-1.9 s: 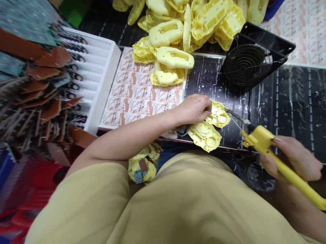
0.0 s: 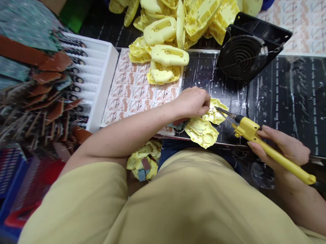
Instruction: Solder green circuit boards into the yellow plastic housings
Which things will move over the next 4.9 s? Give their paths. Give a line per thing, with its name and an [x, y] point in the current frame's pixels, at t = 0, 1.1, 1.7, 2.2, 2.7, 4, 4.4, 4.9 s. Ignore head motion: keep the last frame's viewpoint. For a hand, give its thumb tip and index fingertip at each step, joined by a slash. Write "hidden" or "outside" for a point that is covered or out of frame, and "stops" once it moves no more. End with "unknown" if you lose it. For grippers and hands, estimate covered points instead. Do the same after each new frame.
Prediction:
yellow soldering gun: [255, 137] [268, 131] [265, 137] [261, 132] [270, 118] [249, 117] [258, 120] [254, 125]
yellow plastic housing: [215, 110] [214, 110] [165, 123] hidden hidden hidden hidden hidden
yellow plastic housing: [202, 132] [202, 132] [156, 155] hidden hidden hidden hidden hidden
yellow plastic housing: hidden hidden hidden hidden hidden [226, 120] [225, 129] [224, 130]
yellow plastic housing: hidden hidden hidden hidden [190, 115] [210, 112] [205, 116] [205, 116]
yellow plastic housing: [170, 56] [170, 56] [170, 56] [170, 56] [202, 104] [178, 95] [181, 92] [179, 69]
yellow plastic housing: hidden hidden hidden hidden [174, 80] [189, 69] stops
left hand: [202, 107]/[205, 110] [204, 103]/[205, 103] [151, 144]/[162, 127] [155, 113]/[156, 110] [186, 120]/[199, 95] [208, 123]/[206, 117] [180, 102]/[185, 87] [171, 53]/[176, 68]
right hand: [247, 139]/[255, 131] [256, 134]/[274, 124] [254, 138]/[273, 133] [249, 135]/[266, 129] [247, 133]/[257, 116] [236, 128]/[229, 126] [230, 137]/[236, 126] [228, 139]/[234, 130]

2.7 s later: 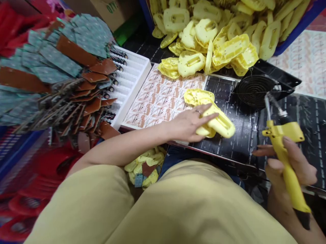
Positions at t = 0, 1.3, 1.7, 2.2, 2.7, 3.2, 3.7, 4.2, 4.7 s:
yellow soldering gun: [283, 144] [260, 139] [269, 144] [265, 148] [267, 150] [261, 153] [245, 146] [263, 146] hidden
yellow plastic housing: hidden [241, 139] [240, 147] [238, 147] [239, 148] [235, 152] [220, 149] stops
yellow plastic housing: [206, 129] [224, 129] [219, 131] [219, 131] [219, 131] [219, 131] [221, 122] [215, 122] [215, 122]
yellow plastic housing: [220, 121] [198, 109] [200, 107] [201, 89] [199, 117] [212, 108] [209, 103] stops
yellow plastic housing: [199, 98] [212, 91] stops
left hand: [201, 132]/[216, 112] [222, 138]/[219, 132] [197, 116]/[203, 103] [199, 76]/[198, 87] [189, 113]/[198, 113] [206, 113]/[206, 109] [214, 126]/[219, 116] [131, 69]/[118, 67] [139, 51]/[136, 77]
right hand: [260, 153]/[270, 140] [246, 148]/[242, 145] [240, 155]/[249, 146] [238, 157]/[247, 149] [239, 157]/[249, 150] [237, 159]/[243, 153] [228, 151]/[233, 146] [247, 154]/[250, 142] unknown

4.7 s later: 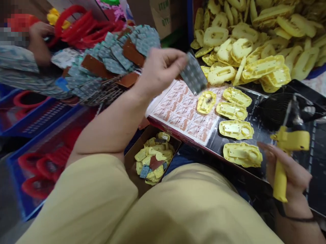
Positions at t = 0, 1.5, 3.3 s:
green and brown circuit board: [193, 73] [205, 150] hidden
left hand: [200, 58]/[184, 77] [228, 146]/[232, 148] [234, 148]/[232, 150]

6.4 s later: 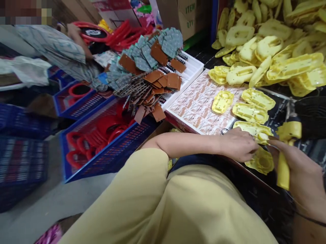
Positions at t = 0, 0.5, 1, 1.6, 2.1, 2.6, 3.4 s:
yellow soldering gun: [287, 141] [275, 138] [292, 130] [310, 133] outside [282, 134] outside
yellow plastic housing: [253, 131] [250, 132] [251, 129] [272, 131] [272, 131] [258, 133] [264, 140]
green and brown circuit board: [173, 81] [173, 84] [186, 83] [261, 131] [252, 135] [244, 124] [238, 115]
left hand: [251, 150]/[247, 150] [180, 84]/[173, 76] [201, 76]/[205, 74] [291, 131]/[265, 126] [286, 141]/[266, 135] [245, 126]/[248, 129] [255, 134]/[252, 136]
right hand: [268, 151]/[264, 141] [261, 145]/[258, 140] [254, 140]/[264, 131] [259, 135]/[278, 136] [282, 128]/[313, 124] [265, 142]/[262, 136] outside

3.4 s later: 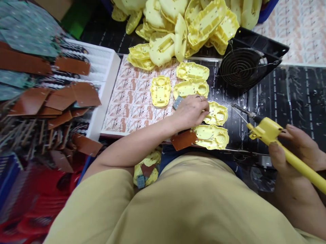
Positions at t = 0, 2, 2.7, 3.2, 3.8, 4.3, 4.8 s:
yellow soldering gun: [274, 138] [266, 125] [258, 136] [254, 137] [259, 129] [244, 102] [214, 89]
yellow plastic housing: [214, 113] [214, 113] [215, 112] [215, 112] [215, 113] [207, 114] [208, 119]
yellow plastic housing: [192, 89] [192, 89] [192, 89] [192, 89] [192, 89] [195, 91] [195, 96]
green and brown circuit board: [178, 103] [178, 104] [177, 107] [177, 105] [177, 106] [188, 114] [188, 114]
left hand: [205, 111]/[205, 113] [204, 110]/[205, 111] [204, 113]/[204, 116] [205, 112]/[206, 115] [204, 113]/[205, 116] [199, 101]/[200, 93] [110, 85]/[123, 85]
right hand: [267, 141]/[287, 126] [259, 132]/[265, 126] [253, 139]/[257, 133] [248, 141]/[252, 140] [249, 145]/[266, 120] [228, 117]/[225, 111] [208, 102]/[204, 97]

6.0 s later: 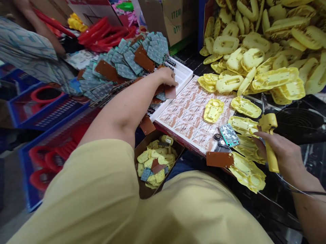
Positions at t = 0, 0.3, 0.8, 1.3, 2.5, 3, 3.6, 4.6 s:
yellow soldering gun: [269, 134] [266, 127] [263, 130] outside [304, 171] [299, 160] [298, 155] outside
yellow plastic housing: [244, 126] [243, 126] [244, 129] [249, 133] [248, 133] [248, 133] [248, 133] [245, 131]
green and brown circuit board: [170, 91] [167, 85] [208, 120] [217, 135] [217, 136] [217, 134] [216, 134] [222, 129]
left hand: [187, 86]/[176, 81] [181, 62]/[174, 73] [225, 116]/[224, 116] [240, 128]/[242, 131] [241, 129]/[240, 132] [241, 129]/[241, 131] [241, 128]/[241, 131] [203, 117]/[209, 108]
right hand: [254, 139]/[253, 134] [253, 133]/[251, 130] [249, 135]/[249, 131] [309, 176]/outside [289, 170]/[309, 160] [290, 161]/[297, 155] [289, 159]/[298, 159] [314, 194]/outside

